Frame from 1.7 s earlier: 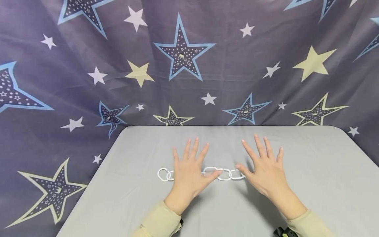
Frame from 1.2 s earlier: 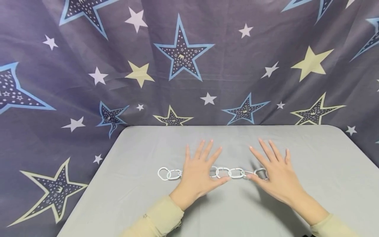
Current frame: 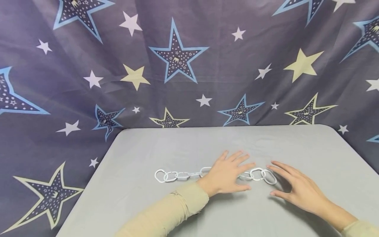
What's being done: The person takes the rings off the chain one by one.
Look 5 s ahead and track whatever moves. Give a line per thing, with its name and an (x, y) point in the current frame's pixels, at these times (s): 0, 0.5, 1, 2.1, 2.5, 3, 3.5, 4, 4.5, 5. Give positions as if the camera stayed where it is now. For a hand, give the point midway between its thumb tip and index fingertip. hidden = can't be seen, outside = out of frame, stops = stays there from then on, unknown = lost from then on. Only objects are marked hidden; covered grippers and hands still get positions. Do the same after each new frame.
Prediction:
white plastic ring chain: (205, 170) (205, 170) (205, 170) (208, 167) (207, 165) (203, 165) (201, 165) (201, 164) stops
white plastic ring: (269, 176) (269, 176) (269, 176) (269, 178) (267, 175) (266, 171) (265, 168) (265, 169) stops
left hand: (249, 174) (251, 176) (250, 175) (249, 179) (248, 176) (248, 169) stops
right hand: (264, 179) (266, 181) (267, 181) (267, 183) (267, 180) (266, 172) (267, 166) (265, 163) stops

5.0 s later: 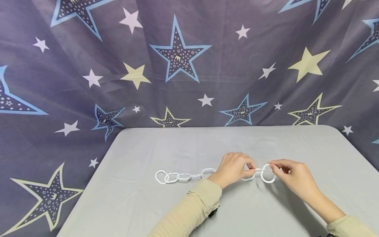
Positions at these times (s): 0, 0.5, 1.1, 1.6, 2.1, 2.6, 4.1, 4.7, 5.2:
white plastic ring chain: (208, 171) (207, 171) (206, 171) (205, 171) (205, 171) (205, 171) (193, 176) (190, 176) (190, 177)
white plastic ring: (268, 173) (270, 163) (267, 146) (261, 142) stops
white plastic ring: (261, 170) (259, 170) (259, 171) (257, 168) (258, 166) (258, 167) (251, 165) (253, 163) (255, 165)
left hand: (250, 169) (250, 169) (249, 169) (247, 165) (246, 164) (247, 163) (239, 164) (237, 172) (238, 171)
right hand: (266, 164) (271, 156) (268, 143) (263, 139) (262, 141) (260, 145) (253, 162) stops

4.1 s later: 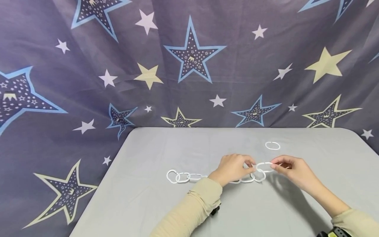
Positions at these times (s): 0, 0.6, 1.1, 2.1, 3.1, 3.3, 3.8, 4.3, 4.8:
white plastic ring: (265, 167) (266, 166) (269, 167) (264, 169) (263, 169) (262, 169) (263, 168) (269, 163) (273, 157)
left hand: (251, 166) (249, 174) (250, 173) (250, 168) stops
right hand: (266, 164) (267, 163) (268, 163) (263, 164) (257, 163) (257, 163) (258, 161) (267, 156) (274, 152)

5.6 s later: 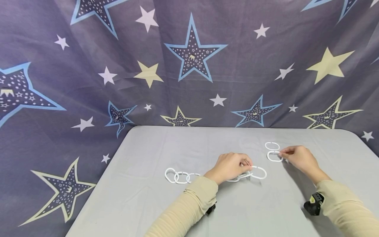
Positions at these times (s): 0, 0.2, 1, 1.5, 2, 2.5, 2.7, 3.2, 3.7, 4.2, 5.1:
white plastic ring: (258, 172) (258, 172) (258, 170) (258, 171) (258, 170) (256, 170) (256, 169) (255, 168) (254, 168) (251, 170) (248, 175)
white plastic ring: (246, 175) (246, 175) (245, 173) (245, 174) (245, 175) (246, 173) (246, 172) (244, 173) (241, 172) (241, 171) (241, 169)
left hand: (248, 166) (248, 166) (248, 165) (248, 165) (248, 165) (244, 166) (242, 171) (241, 171) (239, 169) (235, 168) (233, 165)
right hand: (275, 153) (275, 154) (272, 153) (263, 160) (258, 167) (257, 165) (257, 165) (256, 164) (255, 164) (251, 166) (248, 170)

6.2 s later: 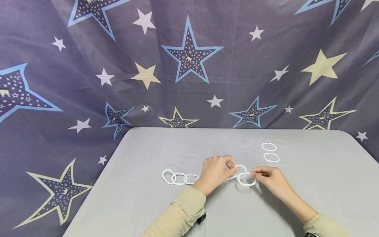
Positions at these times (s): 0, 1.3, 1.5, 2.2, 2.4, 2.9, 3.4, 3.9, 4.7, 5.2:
white plastic ring: (246, 179) (265, 169) (268, 166) (256, 152) (255, 150) stops
white plastic ring: (239, 170) (238, 169) (238, 169) (237, 169) (237, 169) (237, 168) (236, 166) (234, 165) stops
right hand: (246, 172) (266, 164) (268, 162) (258, 148) (256, 146) (253, 145) (255, 144) (256, 148) (244, 163) (235, 168)

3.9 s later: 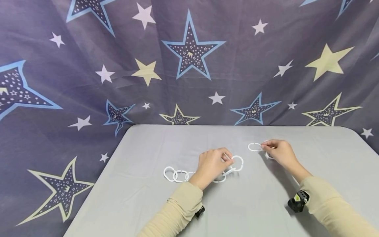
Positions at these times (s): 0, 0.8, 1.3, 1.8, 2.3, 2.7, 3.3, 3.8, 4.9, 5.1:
left hand: (229, 159) (227, 159) (226, 159) (226, 159) (221, 163) (222, 167) (225, 172) (221, 168) (221, 164) (221, 164)
right hand: (258, 145) (246, 161) (237, 166) (234, 164) (234, 165) (235, 165) (234, 165) (236, 164) (234, 157) (232, 156)

